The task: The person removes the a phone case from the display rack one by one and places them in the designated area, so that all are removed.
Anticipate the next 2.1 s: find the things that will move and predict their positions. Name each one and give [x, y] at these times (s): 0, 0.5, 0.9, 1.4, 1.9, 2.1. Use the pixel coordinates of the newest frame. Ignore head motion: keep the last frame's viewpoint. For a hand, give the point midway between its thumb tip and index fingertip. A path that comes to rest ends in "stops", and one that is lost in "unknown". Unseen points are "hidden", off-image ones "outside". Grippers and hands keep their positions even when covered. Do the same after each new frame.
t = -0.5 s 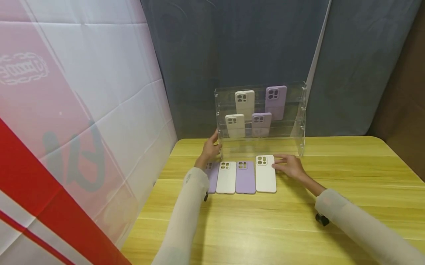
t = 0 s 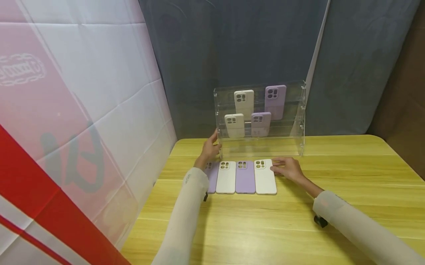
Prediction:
right hand: [262, 164] [262, 163] [262, 154] [266, 139] [267, 124] [266, 122]

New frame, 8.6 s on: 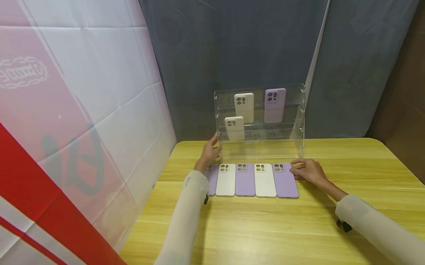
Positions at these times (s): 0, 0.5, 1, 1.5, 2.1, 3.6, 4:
right hand: [281, 167] [278, 160] [264, 146] [252, 133] [242, 127] [235, 122] [241, 119]

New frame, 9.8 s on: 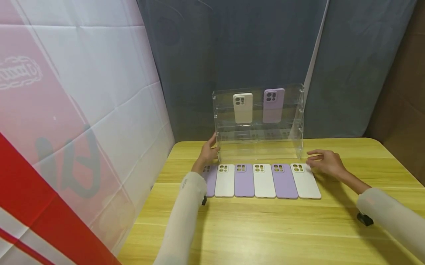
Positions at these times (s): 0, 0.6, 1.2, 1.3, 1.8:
right hand: [297, 158] [291, 141] [282, 126] [280, 124] [275, 114]

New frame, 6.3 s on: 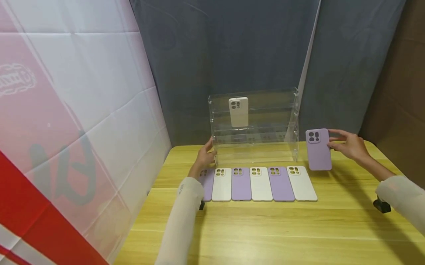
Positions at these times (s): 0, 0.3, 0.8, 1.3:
purple phone case: [319, 149] [319, 158] [312, 168] [311, 169]
right hand: [318, 137] [318, 145] [313, 155] [298, 160]

